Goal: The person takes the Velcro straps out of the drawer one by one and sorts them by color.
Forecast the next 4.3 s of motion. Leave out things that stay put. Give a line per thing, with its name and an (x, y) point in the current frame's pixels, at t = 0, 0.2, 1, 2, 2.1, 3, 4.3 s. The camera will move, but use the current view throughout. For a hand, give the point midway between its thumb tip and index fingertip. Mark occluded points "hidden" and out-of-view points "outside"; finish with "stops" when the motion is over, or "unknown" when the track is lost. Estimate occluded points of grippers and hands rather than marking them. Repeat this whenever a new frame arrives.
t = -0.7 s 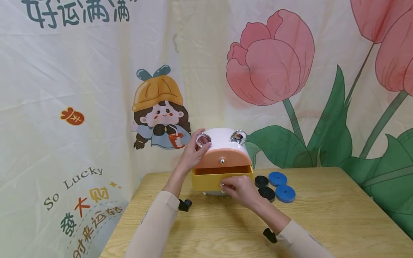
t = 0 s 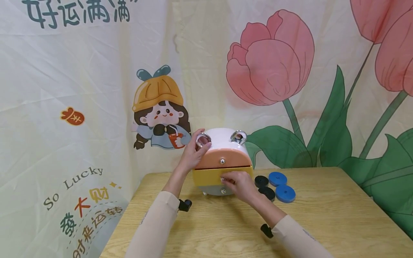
right hand: (210, 179) (210, 178) (210, 177) (209, 177) (210, 177) (209, 184) (210, 191)

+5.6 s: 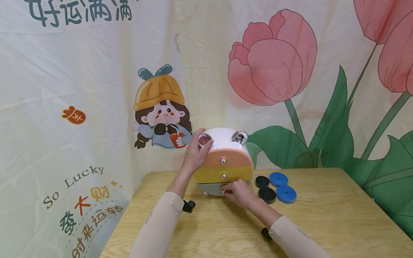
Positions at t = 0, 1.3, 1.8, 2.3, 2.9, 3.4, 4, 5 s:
grey drawer: (220, 190) (221, 197) (223, 203) (223, 204) stops
right hand: (211, 192) (212, 203) (212, 210) (213, 214) (213, 215) (209, 213) (207, 198) (212, 192)

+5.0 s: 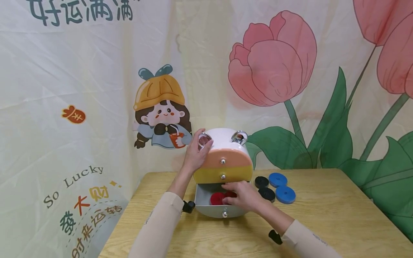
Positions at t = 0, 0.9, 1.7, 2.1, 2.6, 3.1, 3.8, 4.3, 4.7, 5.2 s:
red Velcro strap roll: (230, 196) (230, 197) (229, 196) (228, 195) (227, 193) (226, 191) (238, 175) (248, 165) (254, 161) (262, 161)
right hand: (212, 192) (214, 198) (214, 197) (213, 194) (211, 192) (211, 191) (221, 175) (233, 165) (239, 161) (247, 159)

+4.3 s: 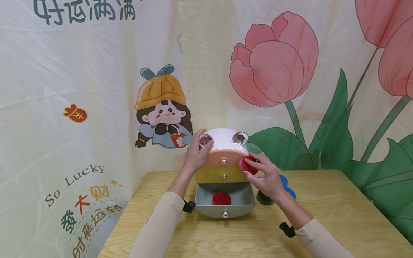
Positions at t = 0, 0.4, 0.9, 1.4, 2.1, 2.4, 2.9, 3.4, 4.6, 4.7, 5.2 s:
red Velcro strap roll: (249, 165) (255, 161) (263, 161) (270, 163) (280, 169) (284, 170) (292, 175) (296, 178) stops
right hand: (234, 165) (239, 161) (248, 160) (255, 160) (263, 166) (268, 167) (276, 171) (280, 175) (283, 178) (282, 177) (275, 168)

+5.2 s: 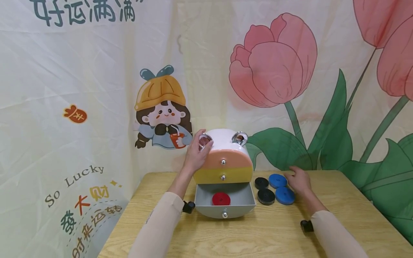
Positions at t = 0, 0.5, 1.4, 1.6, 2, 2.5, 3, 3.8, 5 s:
right hand: (275, 168) (260, 160) (235, 157) (231, 159) (223, 165) (214, 176) (210, 183) (209, 192) (209, 200)

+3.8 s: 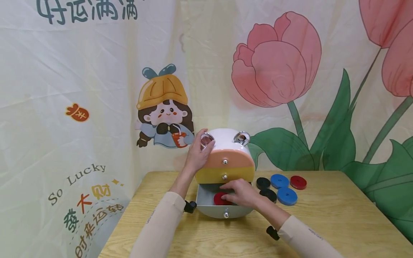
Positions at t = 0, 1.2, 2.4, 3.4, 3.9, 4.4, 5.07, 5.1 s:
red Velcro strap roll: (221, 199) (221, 198) (221, 195) (224, 185) (233, 180) (243, 178) (258, 177) (259, 177)
right hand: (210, 191) (210, 200) (208, 197) (211, 188) (221, 183) (230, 181) (245, 180) (245, 180)

